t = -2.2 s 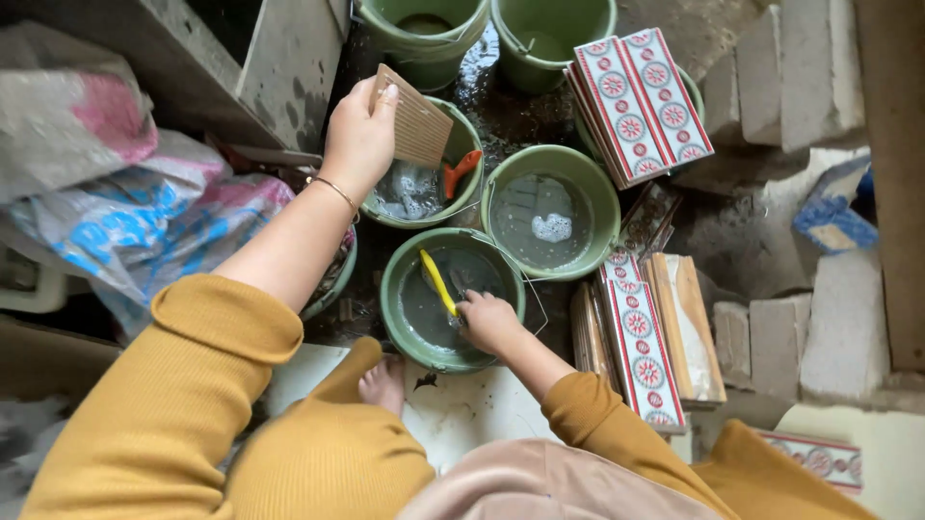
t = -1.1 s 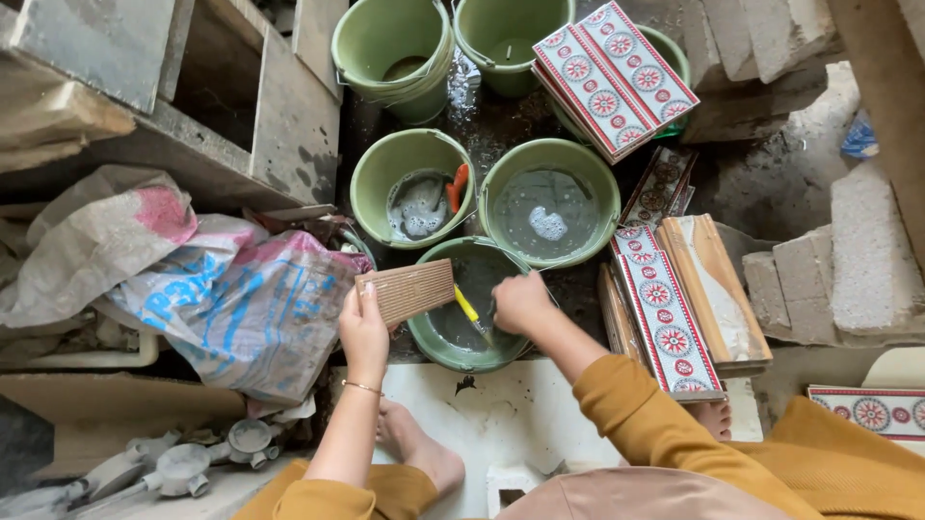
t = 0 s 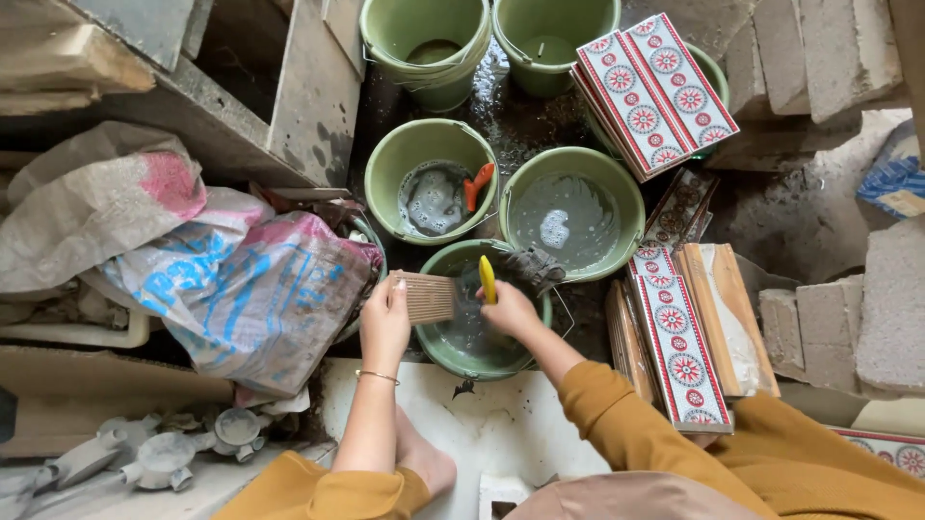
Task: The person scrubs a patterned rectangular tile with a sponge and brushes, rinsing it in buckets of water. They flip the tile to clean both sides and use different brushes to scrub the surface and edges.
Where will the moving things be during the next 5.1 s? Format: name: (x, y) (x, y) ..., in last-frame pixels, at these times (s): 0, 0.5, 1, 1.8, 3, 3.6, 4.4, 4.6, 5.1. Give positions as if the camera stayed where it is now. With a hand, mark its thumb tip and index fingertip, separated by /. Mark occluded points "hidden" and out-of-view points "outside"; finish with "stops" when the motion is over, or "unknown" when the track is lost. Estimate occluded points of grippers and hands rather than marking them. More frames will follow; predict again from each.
patterned rectangular tile with brown ribbed back: (422, 298) (460, 289) (426, 279) (475, 259) (480, 258) (482, 257) (471, 262) (460, 259) (457, 257)
yellow-handled paintbrush: (488, 282) (507, 278) (521, 276) (500, 322) (478, 272) (501, 246) (474, 283) (534, 233) (495, 247)
left hand: (403, 279)/(400, 272) (447, 281)/(448, 271) (380, 264)/(393, 262) (427, 296)/(432, 297) (424, 301)/(441, 298) (427, 303)/(440, 299) (434, 297)/(420, 299) (431, 290)/(400, 287) (456, 295)/(432, 268)
right hand: (479, 315)/(478, 299) (498, 275)/(497, 265) (513, 278)/(513, 269) (490, 339)/(487, 331) (458, 284)/(457, 269) (479, 259)/(485, 246) (460, 296)/(458, 281) (519, 237)/(522, 227) (478, 262)/(477, 244)

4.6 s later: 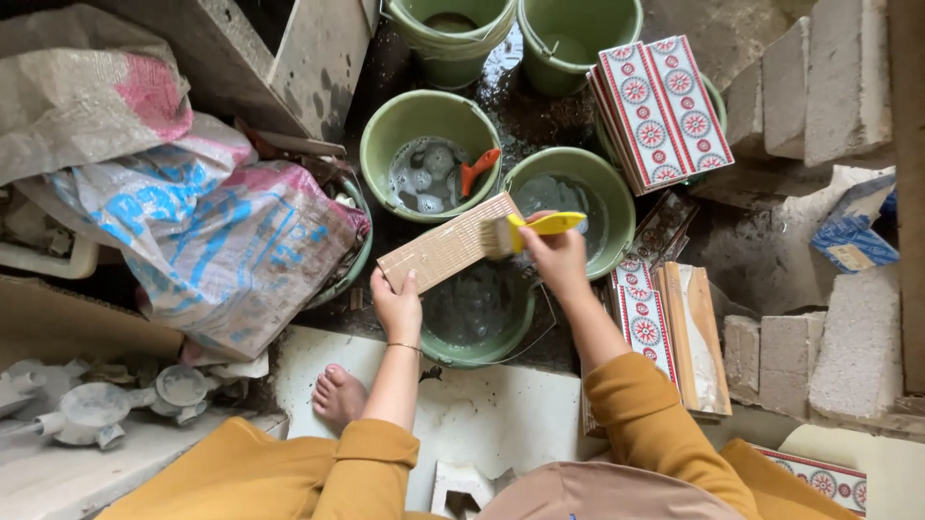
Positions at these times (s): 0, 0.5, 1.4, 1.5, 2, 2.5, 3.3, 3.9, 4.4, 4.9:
yellow-handled paintbrush: (530, 230) (493, 238) (494, 252) (492, 254) (483, 321) (524, 235) (485, 256) (508, 234) (540, 231) (534, 241)
left hand: (416, 271)/(384, 263) (444, 280)/(423, 248) (445, 287)/(422, 249) (445, 288)/(421, 250) (447, 286)/(431, 251) (446, 290)/(421, 252) (445, 292)/(407, 242) (445, 292)/(393, 241) (424, 271)/(433, 258) (433, 258)/(444, 234)
right hand: (522, 231)/(526, 221) (481, 248)/(484, 229) (485, 252)/(491, 242) (486, 256)/(490, 247) (481, 326)/(474, 317) (518, 247)/(514, 235) (476, 262)/(475, 253) (500, 239)/(500, 231) (532, 234)/(532, 228) (525, 246)/(524, 238)

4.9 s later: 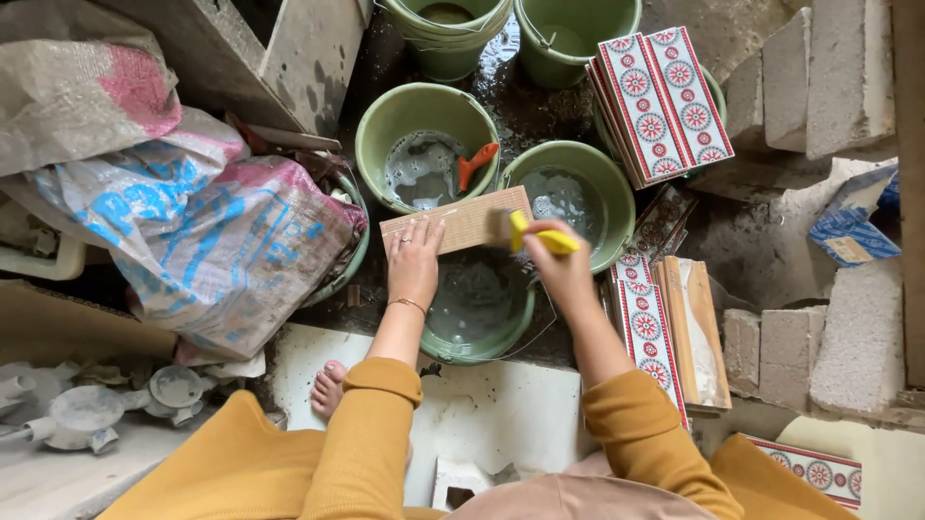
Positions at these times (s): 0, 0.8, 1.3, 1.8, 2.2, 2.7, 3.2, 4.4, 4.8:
patterned rectangular tile with brown ribbed back: (457, 224) (452, 219) (453, 219) (459, 219) (465, 188) (460, 232) (462, 225) stops
yellow-handled paintbrush: (535, 235) (460, 220) (472, 202) (598, 191) (484, 319) (506, 271) (471, 254) (498, 240) (435, 274)
left hand: (431, 253)/(442, 228) (408, 268)/(374, 253) (408, 266)/(377, 246) (413, 248)/(395, 217) (422, 208)/(414, 172) (413, 280)/(434, 262) (437, 285)/(409, 239) (439, 287)/(408, 239) (429, 299)/(386, 236)
right hand: (526, 241)/(524, 233) (452, 225)/(453, 215) (462, 207)/(458, 195) (595, 190)/(597, 181) (489, 326)/(481, 316) (508, 283)/(499, 275) (469, 259)/(466, 246) (496, 244)/(496, 233) (434, 279)/(430, 268)

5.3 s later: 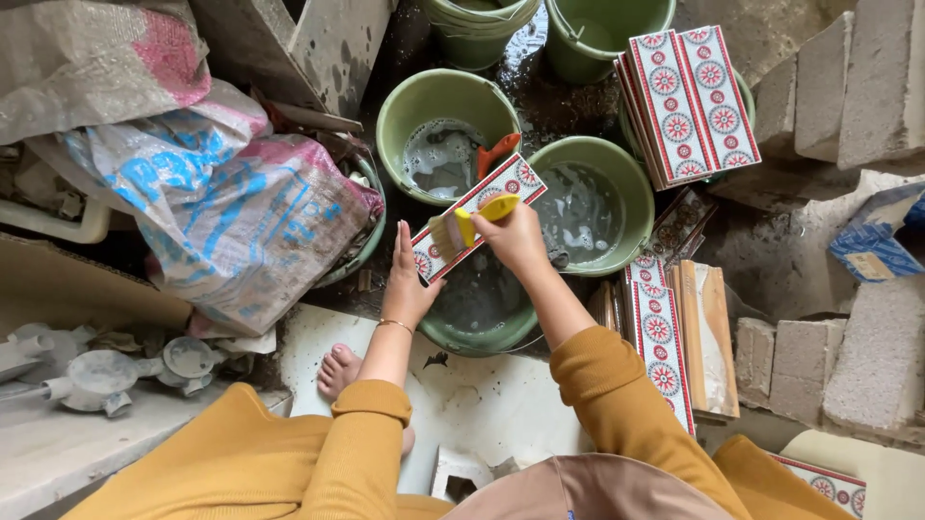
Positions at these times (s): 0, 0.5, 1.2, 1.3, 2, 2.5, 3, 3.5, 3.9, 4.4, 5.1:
yellow-handled paintbrush: (473, 221) (564, 191) (534, 196) (576, 168) (492, 218) (467, 279) (470, 281) (461, 268) (515, 196) (523, 207) (465, 282)
left hand: (442, 285)/(402, 222) (444, 283)/(427, 223) (470, 274)/(449, 226) (469, 275)/(448, 226) (469, 275)/(449, 227) (455, 280)/(417, 228) (443, 279)/(416, 221) (444, 280)/(410, 229) stops
right hand: (475, 219)/(480, 208) (563, 192)/(568, 184) (533, 192)/(535, 184) (576, 164)/(577, 155) (485, 225)/(488, 212) (468, 296)/(464, 274) (469, 296)/(469, 277) (466, 283)/(458, 259) (517, 216)/(515, 193) (528, 225)/(525, 205) (468, 301)/(461, 280)

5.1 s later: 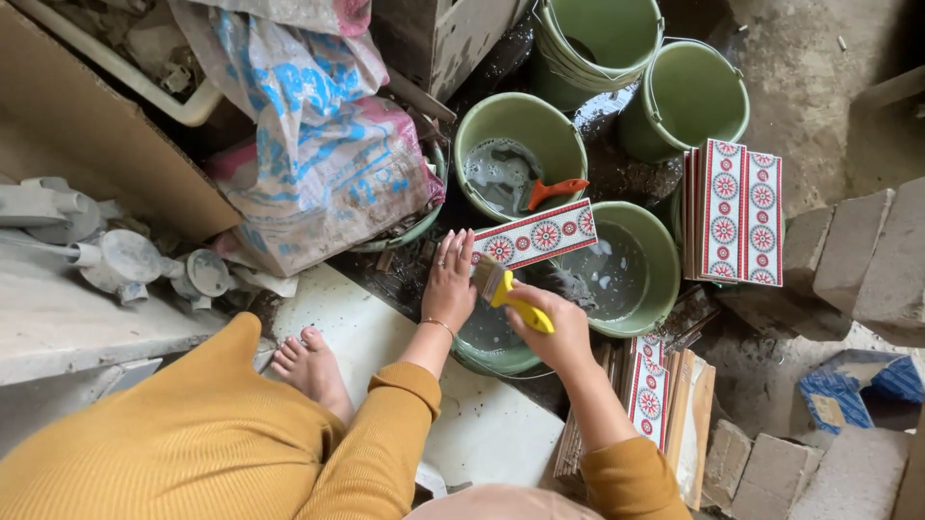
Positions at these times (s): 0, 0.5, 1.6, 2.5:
yellow-handled paintbrush: (510, 296) (512, 293) (564, 268) (612, 245)
right hand: (506, 315)/(508, 293) (509, 311)/(510, 290) (564, 281)/(564, 264) (612, 260)/(611, 243)

